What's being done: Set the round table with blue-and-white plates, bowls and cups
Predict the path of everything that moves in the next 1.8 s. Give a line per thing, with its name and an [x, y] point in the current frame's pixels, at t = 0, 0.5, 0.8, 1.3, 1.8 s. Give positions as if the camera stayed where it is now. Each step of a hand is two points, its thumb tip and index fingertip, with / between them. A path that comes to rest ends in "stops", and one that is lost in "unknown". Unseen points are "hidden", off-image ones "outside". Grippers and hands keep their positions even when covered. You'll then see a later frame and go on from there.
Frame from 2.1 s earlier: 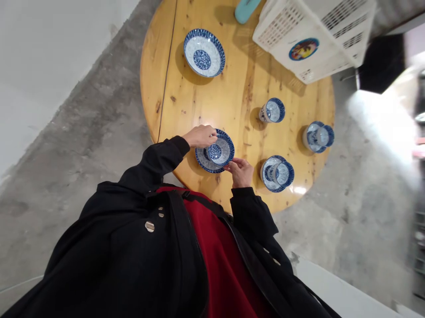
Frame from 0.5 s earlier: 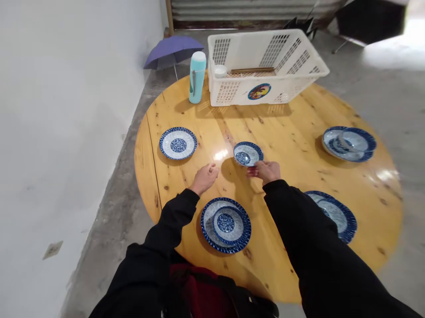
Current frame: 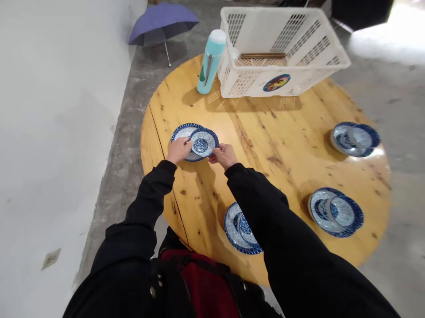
blue-and-white bowl: [203, 143] [193, 141] [193, 141] [192, 141] [191, 128]
right hand: [212, 152]/[211, 151] [204, 146]/[206, 140] [204, 146]/[203, 142] [201, 144]/[205, 140] [222, 177]/[217, 169]

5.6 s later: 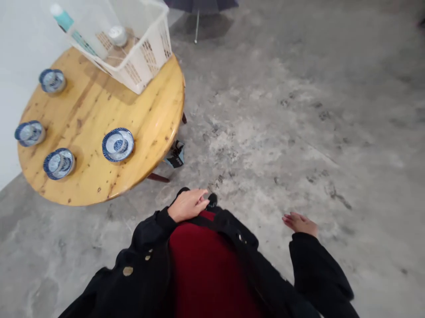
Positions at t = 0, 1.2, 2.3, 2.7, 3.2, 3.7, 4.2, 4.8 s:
stack of small white dishes: [118, 35] [118, 35] [118, 53] [120, 54] [113, 41] [74, 92] [88, 119] [88, 120]
left hand: [208, 204]/[210, 198] [126, 110]/[129, 111] [102, 47]/[103, 48] [101, 50]/[103, 49] [105, 67]/[106, 65] [92, 127]/[94, 124] [95, 143]/[95, 140] [95, 140]/[93, 137]
right hand: [289, 211]/[288, 216] [134, 1]/[135, 4] [119, 64]/[118, 46] [123, 63]/[119, 47] [117, 56]/[110, 34] [86, 102]/[68, 87] [97, 126]/[84, 114] [97, 129]/[82, 114]

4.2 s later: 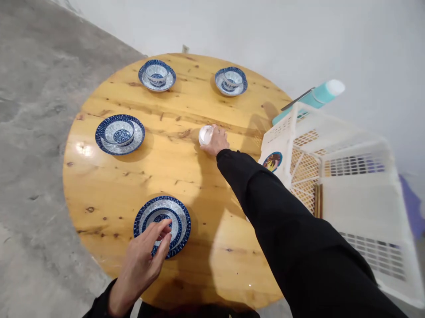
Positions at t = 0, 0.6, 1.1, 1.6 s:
stack of small white dishes: [207, 136] [205, 134] [206, 138] [204, 147]
left hand: [167, 235]/[173, 223] [173, 222]/[179, 211] [163, 245]/[168, 232] [146, 278]/[153, 260]
right hand: [201, 148]/[213, 126] [196, 147]/[212, 121] [196, 141]/[203, 130] [204, 166]/[215, 146]

